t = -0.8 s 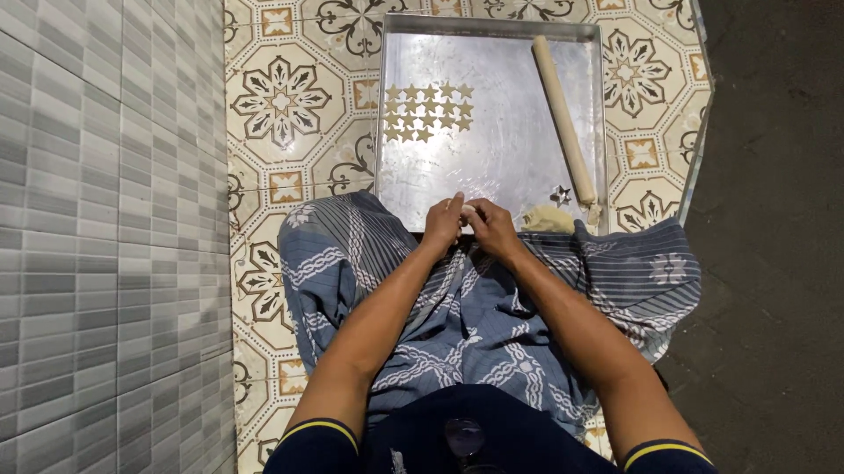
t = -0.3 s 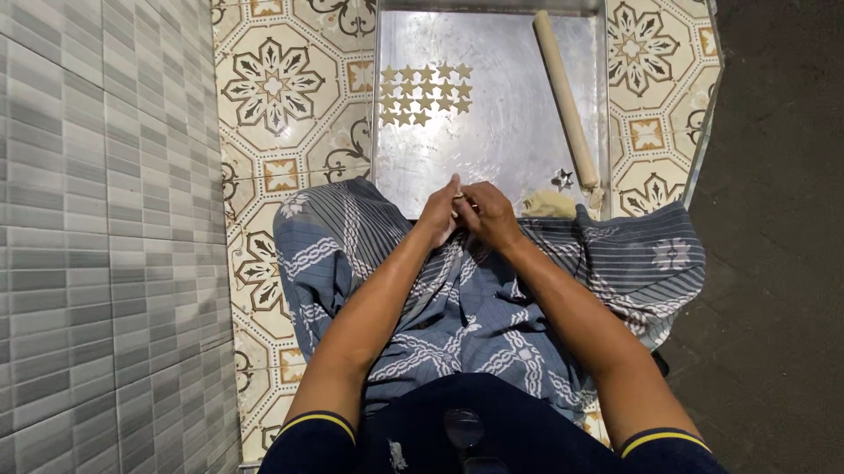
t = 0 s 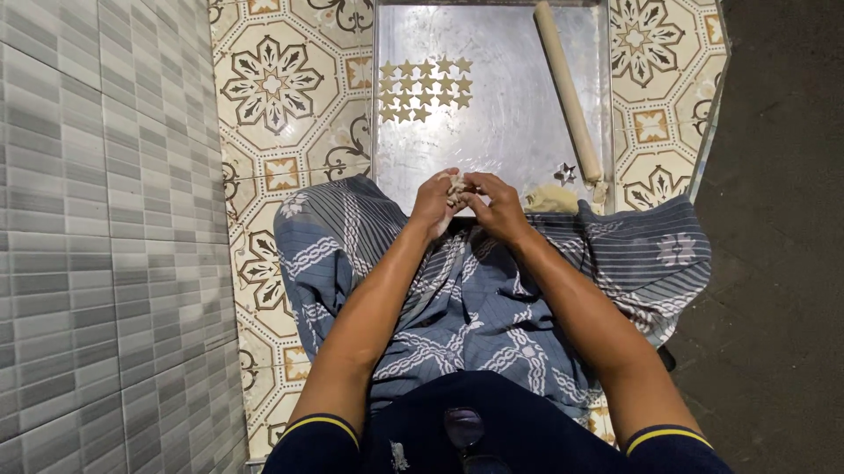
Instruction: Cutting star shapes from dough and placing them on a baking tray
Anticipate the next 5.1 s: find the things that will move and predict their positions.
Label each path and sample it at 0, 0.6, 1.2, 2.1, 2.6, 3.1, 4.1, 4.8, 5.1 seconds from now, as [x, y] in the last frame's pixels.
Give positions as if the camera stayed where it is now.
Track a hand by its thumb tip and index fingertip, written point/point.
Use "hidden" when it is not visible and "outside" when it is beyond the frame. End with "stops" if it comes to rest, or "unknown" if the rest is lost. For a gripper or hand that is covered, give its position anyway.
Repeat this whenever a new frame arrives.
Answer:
left hand: [450, 176]/[457, 170] [462, 180]/[464, 175] [463, 190]/[465, 170] [468, 190]/[480, 176] [461, 172]/[458, 162] [462, 185]/[463, 176] [459, 173]/[466, 184] [438, 162]/[451, 186] [450, 170]/[459, 191]
right hand: [464, 193]/[464, 175] [463, 193]/[463, 187] [458, 200]/[465, 176] [455, 204]/[458, 191] [470, 180]/[474, 179] [463, 197]/[464, 184] [460, 198]/[463, 194] [455, 201]/[451, 193] [456, 203]/[459, 199]

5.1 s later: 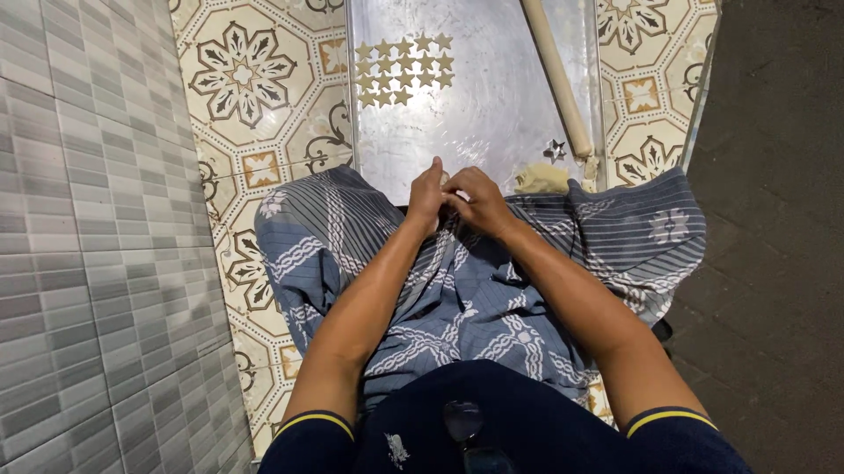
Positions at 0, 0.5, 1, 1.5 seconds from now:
left hand: [434, 158]/[446, 179] [425, 150]/[443, 159] [450, 150]/[456, 138] [450, 154]/[449, 154]
right hand: [442, 194]/[445, 189] [433, 200]/[434, 178] [441, 193]/[449, 163] [458, 169]/[460, 168]

